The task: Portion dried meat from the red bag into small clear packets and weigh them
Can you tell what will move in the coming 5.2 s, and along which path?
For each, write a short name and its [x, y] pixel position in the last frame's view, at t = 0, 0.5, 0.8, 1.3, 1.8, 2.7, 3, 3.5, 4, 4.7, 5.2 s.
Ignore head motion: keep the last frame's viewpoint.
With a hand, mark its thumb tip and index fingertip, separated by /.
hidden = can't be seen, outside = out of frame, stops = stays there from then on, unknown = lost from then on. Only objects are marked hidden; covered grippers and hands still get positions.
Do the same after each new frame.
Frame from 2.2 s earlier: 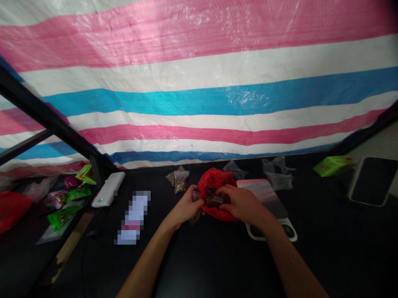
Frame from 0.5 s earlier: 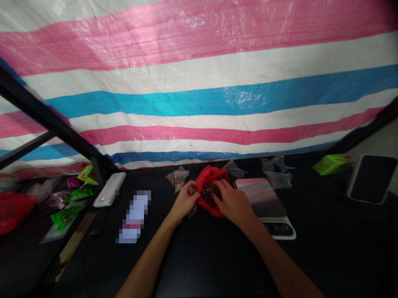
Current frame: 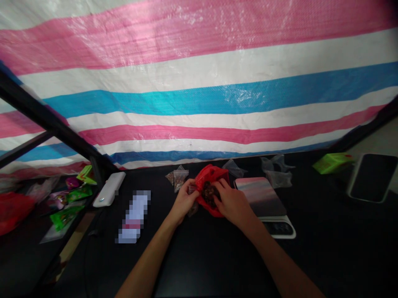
small clear packet of dried meat: [192, 197] [193, 196] [186, 187] [196, 190] [198, 193] [200, 192] [200, 192] [198, 191] [200, 190] [192, 191] [200, 188]
left hand: [202, 191]/[200, 186] [202, 188]/[199, 181] [194, 181]/[187, 171] [202, 192]/[198, 174] [202, 195]/[202, 188] [203, 195]/[203, 190] [206, 193]/[202, 188] [205, 191]/[201, 185] [207, 192]/[203, 185] [197, 190]/[191, 178] [205, 193]/[204, 185]
right hand: [215, 195]/[212, 185] [209, 199]/[206, 190] [211, 194]/[207, 185] [208, 194]/[201, 182] [206, 198]/[200, 188] [206, 198]/[202, 190] [210, 193]/[203, 185] [210, 191]/[206, 182] [213, 192]/[202, 185] [206, 198]/[199, 189] [214, 190]/[210, 185]

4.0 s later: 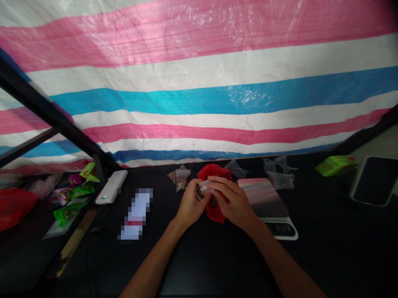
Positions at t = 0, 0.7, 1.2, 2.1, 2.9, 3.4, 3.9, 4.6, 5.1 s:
small clear packet of dried meat: [203, 190] [195, 190] [203, 188] [197, 186] [204, 194] [216, 189] [258, 190] [263, 195] [259, 190]
left hand: [209, 192]/[205, 184] [200, 189]/[193, 177] [208, 192]/[206, 185] [201, 188]/[202, 181] [213, 198]/[211, 184] [210, 197]/[208, 182] [198, 185]/[203, 183] stops
right hand: [215, 191]/[205, 185] [209, 198]/[202, 189] [217, 190]/[213, 185] [223, 182]/[218, 179] [216, 190]/[208, 191] [229, 181]/[226, 180] [258, 179]/[250, 174] [276, 173]/[265, 167] [256, 192]/[255, 172]

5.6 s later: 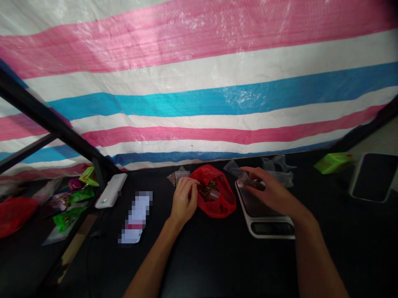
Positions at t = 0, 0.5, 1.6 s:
small clear packet of dried meat: [251, 182] [217, 188] [254, 191]
right hand: [245, 185]/[240, 170] [218, 191]/[210, 173] [255, 190]/[240, 177]

